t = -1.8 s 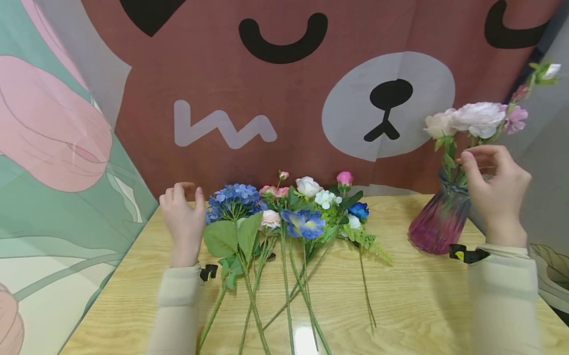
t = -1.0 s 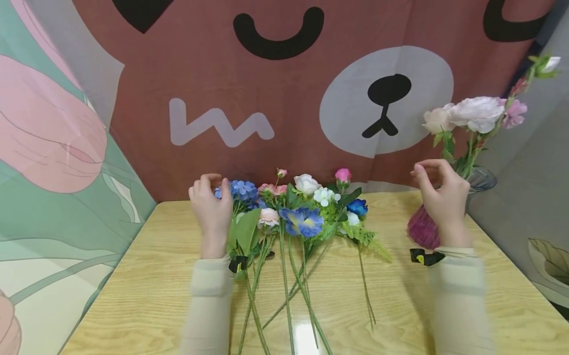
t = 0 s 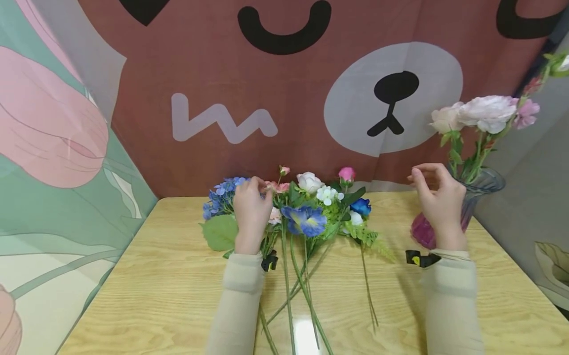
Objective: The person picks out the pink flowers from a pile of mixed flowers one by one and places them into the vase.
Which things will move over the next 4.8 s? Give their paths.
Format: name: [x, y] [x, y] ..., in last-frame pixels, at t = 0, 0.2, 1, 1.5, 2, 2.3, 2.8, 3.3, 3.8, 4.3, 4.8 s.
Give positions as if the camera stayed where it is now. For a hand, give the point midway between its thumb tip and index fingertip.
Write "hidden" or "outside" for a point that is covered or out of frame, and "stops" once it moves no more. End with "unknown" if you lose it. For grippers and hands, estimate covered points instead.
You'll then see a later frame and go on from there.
coral pink rose stem with two blooms and a bud: [281, 198] [281, 198] [281, 198] [281, 199] [279, 200] [278, 200] [277, 199] [273, 198] [272, 190] [267, 178] [265, 171]
left hand: [270, 190] [270, 201] [284, 223] [282, 216] [282, 220] [280, 221] [277, 218] [270, 214] [274, 203] [272, 191] [270, 186]
right hand: [419, 169] [421, 168] [411, 170] [408, 171] [401, 174] [397, 176] stops

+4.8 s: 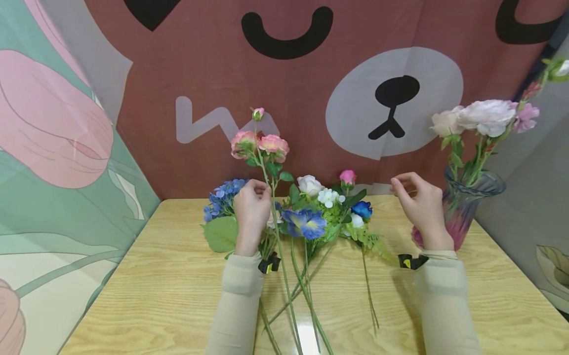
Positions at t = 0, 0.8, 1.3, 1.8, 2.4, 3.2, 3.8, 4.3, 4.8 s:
coral pink rose stem with two blooms and a bud: [267, 173] [261, 162] [260, 156] [266, 153] [280, 136] [296, 116] [318, 124] [325, 132] [332, 135]
left hand: [271, 187] [265, 179] [264, 176] [272, 175] [282, 160] [298, 144] [320, 151] [327, 156] [334, 158]
right hand: [396, 181] [383, 181] [368, 177] [357, 176] [337, 174] [332, 165] [329, 174] [331, 181] [337, 181]

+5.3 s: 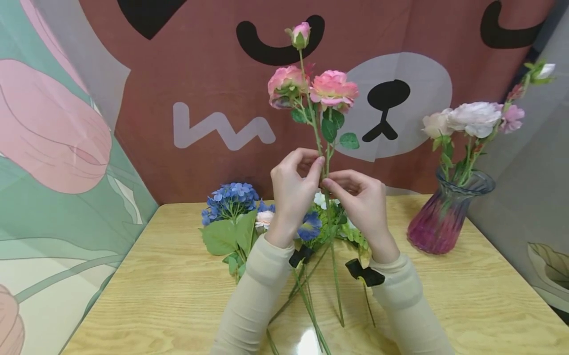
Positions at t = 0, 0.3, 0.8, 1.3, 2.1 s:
coral pink rose stem with two blooms and a bud: [323, 135] [321, 135] [340, 115] [377, 84] [449, 54]
left hand: [325, 157] [321, 158] [287, 173] [267, 182] [236, 186]
right hand: [328, 180] [328, 180] [341, 165] [370, 138] [427, 111]

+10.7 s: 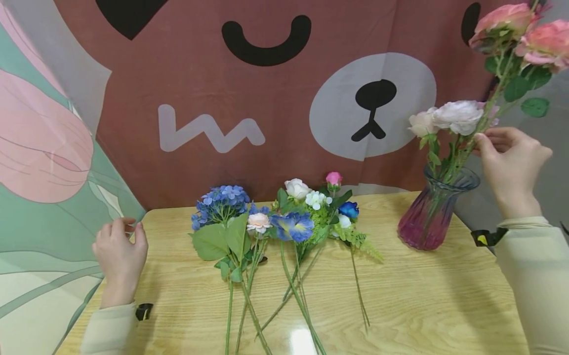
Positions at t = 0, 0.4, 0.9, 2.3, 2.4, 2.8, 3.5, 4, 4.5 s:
left hand: [136, 225] [135, 225] [136, 224] [133, 225] [134, 225] [133, 224] [143, 217] [167, 204] [205, 196]
right hand: [487, 131] [486, 131] [493, 132] [497, 138] [500, 138] [513, 131] [505, 125] [469, 133] [437, 144]

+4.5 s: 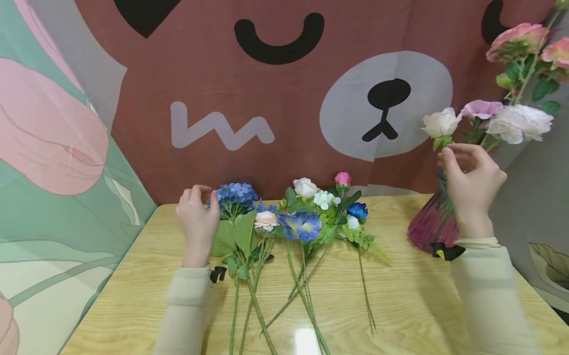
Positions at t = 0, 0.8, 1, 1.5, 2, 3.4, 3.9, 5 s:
pale peach-pink flower stem: [265, 237] [265, 237] [265, 237] [265, 237] [267, 232] [265, 222] [265, 215] [262, 196]
left hand: [214, 193] [266, 202] [270, 205] [269, 220] [267, 226] [265, 223] [260, 221] [262, 195]
right hand: [452, 145] [408, 164] [400, 169] [390, 172] [376, 180] [371, 183] stops

